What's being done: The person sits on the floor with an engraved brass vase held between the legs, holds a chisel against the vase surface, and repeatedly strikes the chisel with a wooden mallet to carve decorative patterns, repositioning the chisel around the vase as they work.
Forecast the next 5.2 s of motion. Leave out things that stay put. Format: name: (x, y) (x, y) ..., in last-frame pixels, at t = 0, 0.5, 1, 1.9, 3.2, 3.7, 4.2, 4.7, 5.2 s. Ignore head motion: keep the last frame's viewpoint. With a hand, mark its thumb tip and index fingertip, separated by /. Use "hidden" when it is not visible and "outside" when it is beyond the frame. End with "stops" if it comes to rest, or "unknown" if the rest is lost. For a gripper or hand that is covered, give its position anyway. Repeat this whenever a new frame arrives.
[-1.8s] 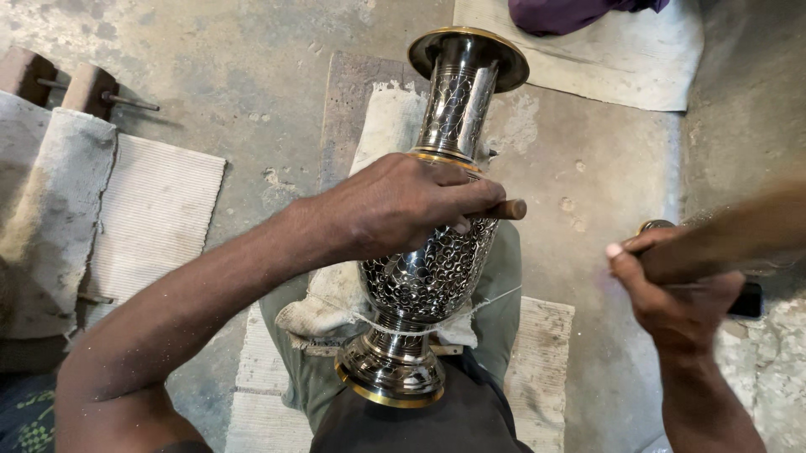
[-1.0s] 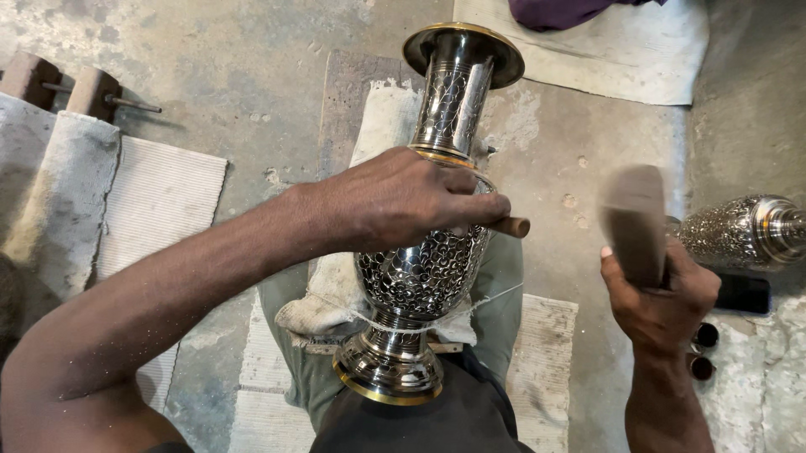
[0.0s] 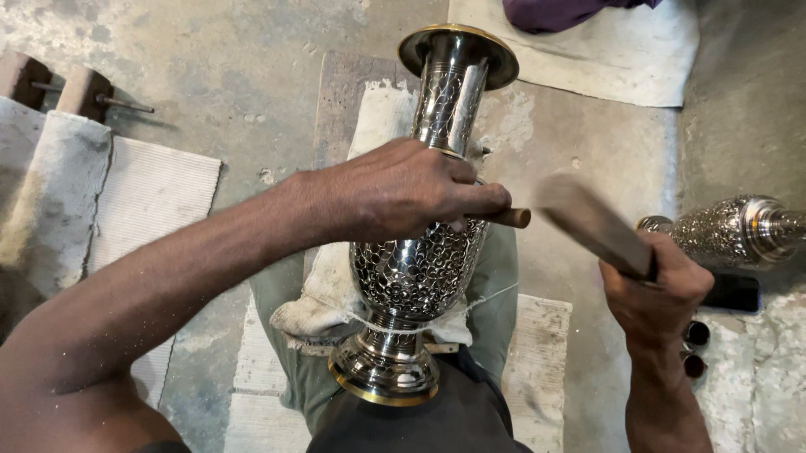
small brown chisel: (501, 216) (501, 209) (496, 174) (481, 143) (498, 199) (502, 201) (506, 205) (501, 206) (481, 189)
wooden stick mallet: (597, 229) (603, 222) (593, 219) (597, 199) (716, 228) (587, 225) (664, 225) (587, 231) (591, 229)
left hand: (473, 210)/(503, 199) (470, 206)/(502, 195) (471, 186)/(507, 173) (460, 166)/(490, 142) (474, 201)/(501, 185) (476, 206)/(507, 184) (482, 205)/(508, 191) (478, 211)/(512, 190) (448, 192)/(487, 183)
right hand: (606, 248)/(619, 252) (597, 246)/(609, 247) (596, 249)/(614, 246) (580, 246)/(592, 239) (603, 237)/(614, 233) (599, 239)/(610, 245) (596, 245)/(606, 243) (601, 243)/(612, 243) (604, 248)/(624, 242)

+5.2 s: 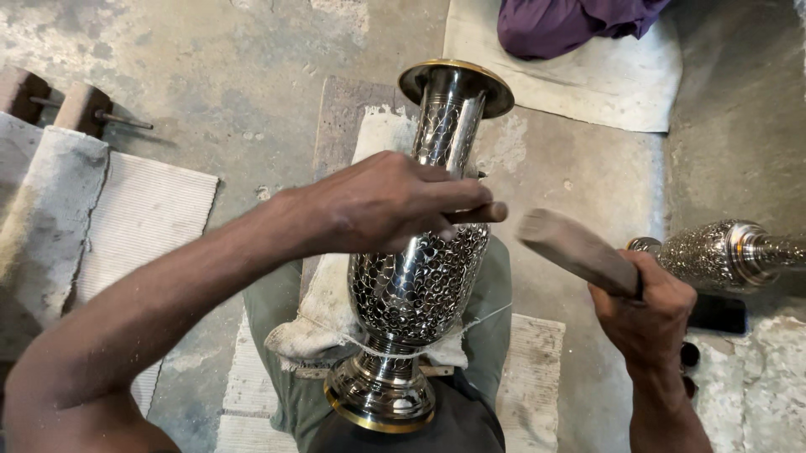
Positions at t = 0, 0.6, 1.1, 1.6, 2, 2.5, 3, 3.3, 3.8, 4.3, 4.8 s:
small brown chisel: (476, 215) (475, 227) (479, 231) (481, 235) (481, 235) (482, 231) (476, 214) (431, 164) (429, 181) stops
wooden stick mallet: (582, 253) (583, 250) (670, 243) (656, 250) (714, 245) (593, 253) (700, 244) (573, 234) (575, 166) (593, 91) (579, 134)
left hand: (444, 217)/(481, 210) (442, 224)/(484, 211) (447, 223)/(489, 216) (446, 224)/(487, 215) (453, 228)/(487, 219) (445, 223)/(489, 215) (444, 211)/(484, 195) (428, 201)/(438, 157) (432, 210)/(442, 158) (433, 202)/(441, 147) (432, 204)/(438, 161)
right hand: (594, 272)/(613, 266) (611, 252)/(622, 248) (612, 253)/(625, 247) (609, 248)/(619, 257) (617, 252)/(627, 254) (624, 257)/(633, 262) (616, 254)/(627, 260) (602, 254)/(625, 254) (597, 226)/(624, 211) (585, 188)/(603, 182) (574, 193)/(593, 187)

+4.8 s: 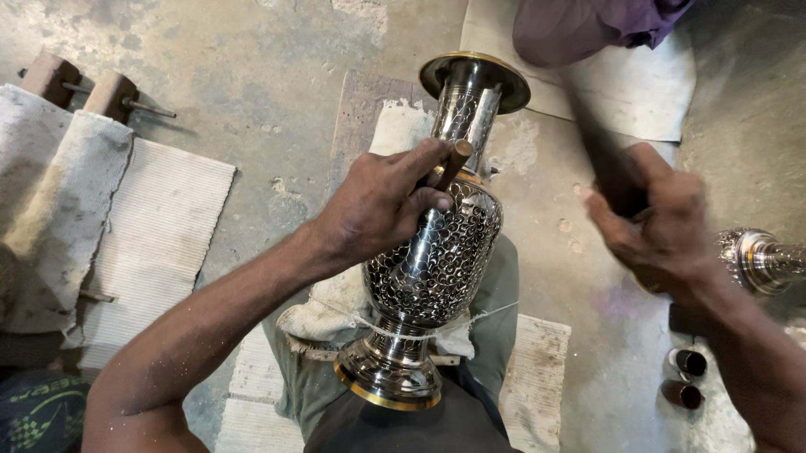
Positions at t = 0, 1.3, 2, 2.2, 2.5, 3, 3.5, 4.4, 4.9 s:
small brown chisel: (450, 169) (465, 184) (468, 186) (464, 193) (472, 193) (468, 204) (480, 201) (391, 213) (388, 203)
wooden stick mallet: (596, 132) (531, 160) (565, 129) (527, 169) (633, 136) (520, 179) (572, 175) (480, 155) (438, 145)
left hand: (449, 194)/(457, 152) (455, 209)/(481, 166) (454, 211)/(474, 174) (457, 214)/(478, 189) (457, 214)/(491, 179) (449, 208)/(489, 182) (432, 188)/(479, 183) (408, 236)/(402, 198) (406, 230)/(395, 195)
right hand: (589, 190)/(608, 185) (593, 211)/(609, 188) (614, 196)/(631, 173) (608, 207)/(617, 185) (617, 216)/(629, 182) (613, 217)/(623, 175) (627, 221)/(632, 184) (563, 212)/(573, 173) (566, 174)/(536, 122)

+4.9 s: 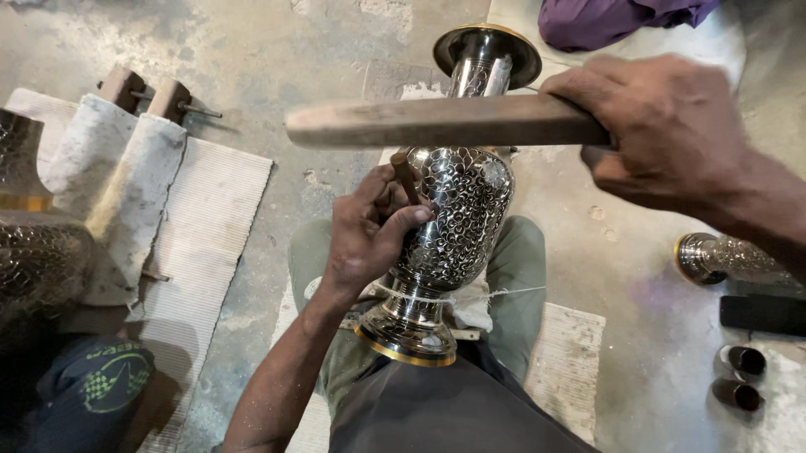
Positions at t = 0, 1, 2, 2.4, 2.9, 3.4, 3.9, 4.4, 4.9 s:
small brown chisel: (408, 182) (400, 188) (380, 202) (437, 223) (481, 256) (500, 260) (505, 267) (505, 272) (480, 259)
wooden stick mallet: (453, 122) (427, 104) (435, 154) (504, 170) (549, 279) (660, 319) (596, 308) (603, 305) (543, 292)
left hand: (426, 208)/(415, 176) (417, 213)/(412, 185) (388, 207)/(376, 179) (433, 234)/(443, 215) (459, 246)/(497, 252) (471, 260)/(508, 254) (471, 245)/(502, 257) (483, 250)/(514, 261) (481, 252)/(516, 255)
right hand: (583, 143)/(549, 92) (567, 154)/(555, 117) (587, 154)/(570, 131) (523, 286)/(540, 272) (554, 306)/(573, 294) (563, 313)/(582, 306) (574, 312)/(591, 309) (572, 316)/(590, 310) (565, 314)/(588, 310)

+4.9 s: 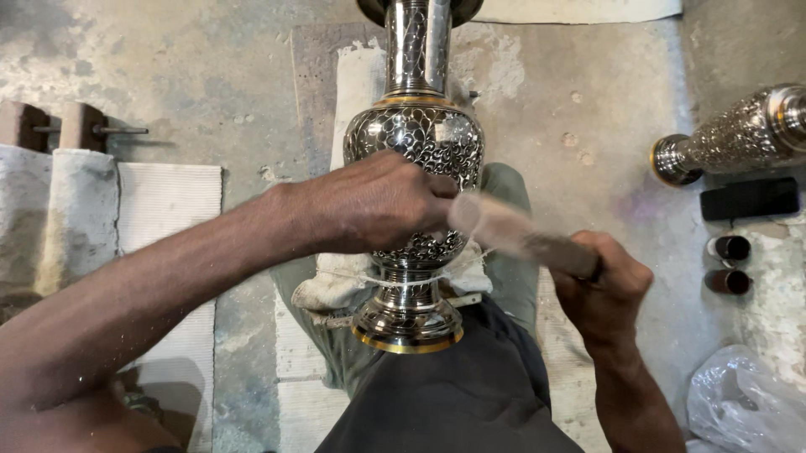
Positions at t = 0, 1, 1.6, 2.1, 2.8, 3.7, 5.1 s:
small brown chisel: (451, 221) (479, 198) (324, 135) (458, 149) (473, 161) (480, 162) (405, 87)
wooden stick mallet: (525, 237) (547, 229) (560, 147) (628, 164) (582, 176) (619, 181) (643, 75)
left hand: (450, 214)/(488, 208) (456, 185)/(497, 183) (360, 158)/(340, 131) (443, 159)/(474, 136) (462, 171)/(480, 151) (471, 173)/(483, 159) (419, 122)/(405, 70)
right hand: (551, 253)/(572, 243) (550, 265)/(564, 256) (506, 256)/(524, 233) (525, 237)/(543, 222) (556, 204)/(571, 196) (549, 204)/(562, 199) (556, 194)/(577, 160)

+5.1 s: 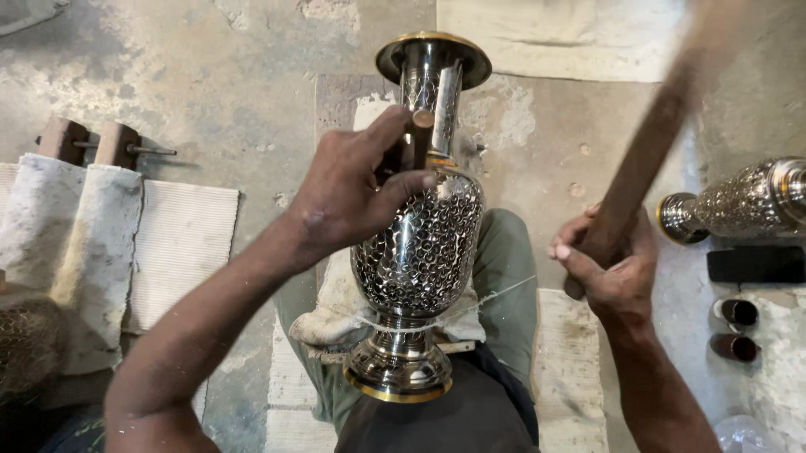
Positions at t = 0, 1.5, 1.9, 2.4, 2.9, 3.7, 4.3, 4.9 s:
small brown chisel: (419, 143) (382, 155) (384, 156) (389, 157) (385, 159) (388, 146) (371, 148) (382, 124)
wooden stick mallet: (649, 145) (392, 81) (389, 91) (390, 43) (407, 108) (424, 73) (404, 102) (462, 7)
left hand: (430, 176)/(421, 129) (402, 179)/(380, 140) (400, 182)/(383, 136) (399, 183)/(391, 134) (401, 185)/(386, 155) (405, 176)/(388, 132) (391, 164)/(374, 145) (397, 159)/(380, 113)
right hand: (560, 248)/(582, 217) (521, 98)/(521, 78) (520, 96)/(527, 90) (519, 101)/(532, 92) (541, 92)/(548, 77) (557, 94)/(558, 62) (540, 100)/(539, 79) (503, 104)/(511, 80)

